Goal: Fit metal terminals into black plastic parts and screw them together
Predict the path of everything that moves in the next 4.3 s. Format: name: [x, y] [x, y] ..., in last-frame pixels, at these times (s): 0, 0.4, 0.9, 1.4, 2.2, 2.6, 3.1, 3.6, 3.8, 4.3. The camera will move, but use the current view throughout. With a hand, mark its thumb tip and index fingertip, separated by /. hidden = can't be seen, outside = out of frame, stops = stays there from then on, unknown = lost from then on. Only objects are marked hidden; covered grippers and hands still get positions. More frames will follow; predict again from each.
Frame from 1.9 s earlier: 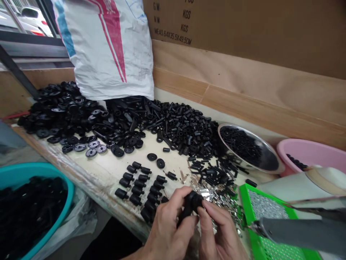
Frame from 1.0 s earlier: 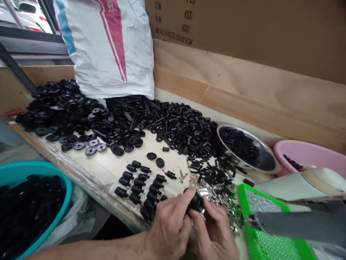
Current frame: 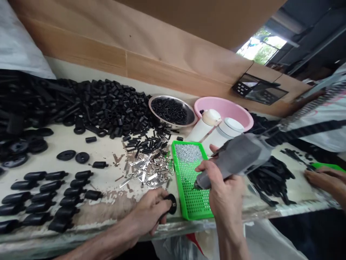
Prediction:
grey electric screwdriver: [238, 157] [221, 153] [218, 153] [217, 152] [231, 153] [216, 166] [211, 167] [213, 164] [228, 147] [212, 150]
right hand: [204, 160]/[204, 155] [196, 155]/[197, 149] [194, 157]/[197, 150] [194, 155]/[196, 150] [202, 155]/[204, 149] [194, 170]/[193, 159] [191, 171]/[191, 161] [187, 169]/[189, 162] [204, 153]/[204, 148] [192, 155]/[194, 149]

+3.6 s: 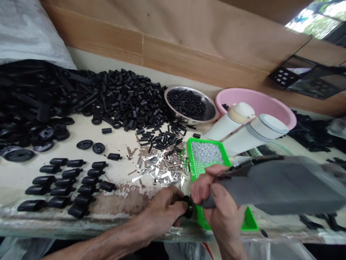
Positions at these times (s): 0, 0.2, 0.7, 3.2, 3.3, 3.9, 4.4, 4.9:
grey electric screwdriver: [276, 187] [301, 160] [255, 158] hidden hidden [168, 170] stops
black plastic disc: hidden hidden hidden outside outside outside outside [68, 216]
flat metal terminal strip: hidden hidden hidden hidden hidden [133, 180] [119, 191] [117, 195]
left hand: [189, 203]/[190, 206] [189, 201]/[189, 204] [189, 201]/[190, 204] outside [2, 167]/[7, 163] outside [21, 209]/[54, 189] [75, 211]/[98, 197]
right hand: [212, 177]/[214, 167] [235, 158]/[235, 151] [216, 158]/[217, 151] unknown

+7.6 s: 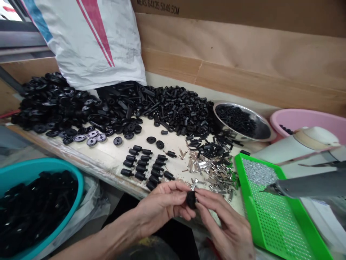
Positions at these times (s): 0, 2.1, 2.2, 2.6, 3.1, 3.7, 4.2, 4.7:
black plastic disc: [191, 199] [215, 189] [217, 190] [205, 191] [195, 191] [202, 181] [188, 179] [193, 186]
black plastic cylinder with pin: [169, 176] hidden [178, 177] [184, 185] [184, 187] [185, 185] [183, 187] [186, 195]
right hand: [200, 207]/[195, 199] [223, 194]/[221, 192] [224, 194]/[222, 192] [212, 193]/[211, 190] [202, 191]/[200, 189] [209, 183]/[209, 180] [195, 181]/[193, 179] [199, 185]/[197, 182]

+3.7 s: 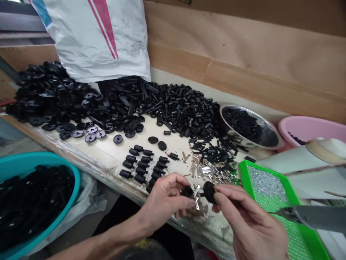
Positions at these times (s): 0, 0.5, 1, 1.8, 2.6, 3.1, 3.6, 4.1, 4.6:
black plastic disc: [209, 192] [193, 189] [199, 197] [205, 203] [207, 203] [204, 204] [207, 210] [206, 203] [199, 200]
black plastic cylinder with pin: [187, 192] [182, 193] [183, 203] [189, 212] [188, 210] [186, 211] [192, 218] [197, 207] [191, 205]
left hand: [198, 203]/[191, 189] [195, 205]/[189, 191] [185, 199]/[193, 201] [195, 211]/[201, 212] [194, 207]/[201, 211] [192, 208]/[198, 212] [197, 211]/[205, 219] [199, 207]/[204, 209] [198, 207]/[200, 209]
right hand: [218, 195]/[217, 192] [202, 192]/[199, 189] [205, 196]/[204, 193] [213, 204]/[213, 203] [214, 203]/[212, 200] [210, 208]/[210, 196] [213, 213]/[211, 194] [211, 208]/[210, 189] [205, 204]/[204, 189]

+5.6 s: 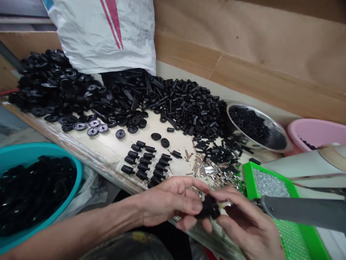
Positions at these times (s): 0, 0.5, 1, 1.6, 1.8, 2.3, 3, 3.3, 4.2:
black plastic disc: [212, 207] [201, 192] [202, 194] [198, 193] [196, 191] stops
black plastic cylinder with pin: [202, 211] [191, 190] [192, 193] [188, 192] [186, 189] stops
left hand: [204, 211]/[211, 192] [192, 199]/[198, 195] [197, 208]/[203, 197] [187, 197]/[196, 196] [188, 198]/[196, 191] [191, 200]/[199, 195] [190, 197]/[197, 190] [188, 195]/[197, 195] [186, 194]/[194, 193]
right hand: [211, 211]/[210, 196] [202, 198]/[201, 183] [202, 201]/[202, 186] [199, 200]/[200, 186] [198, 198]/[198, 184] stops

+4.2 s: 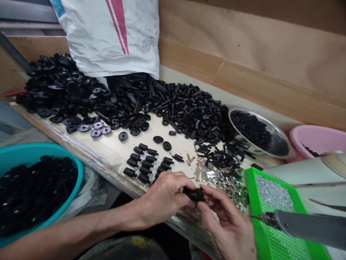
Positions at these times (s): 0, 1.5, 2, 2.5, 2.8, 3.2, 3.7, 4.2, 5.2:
black plastic disc: [199, 195] hidden hidden hidden hidden [221, 184] [205, 182] [203, 178] [205, 181]
black plastic cylinder with pin: [190, 193] hidden hidden hidden hidden [209, 180] [199, 180] hidden hidden
black plastic handle with ring end: hidden hidden hidden [157, 111] [170, 127] [192, 177] [190, 181] [192, 181] [198, 181]
left hand: [189, 199]/[197, 198] [171, 147]/[173, 147] [160, 106]/[159, 101] [163, 112]/[164, 108] [180, 114]/[175, 118] [204, 191]/[205, 176] [197, 190]/[201, 179] [197, 190]/[199, 168] [191, 188]/[201, 166]

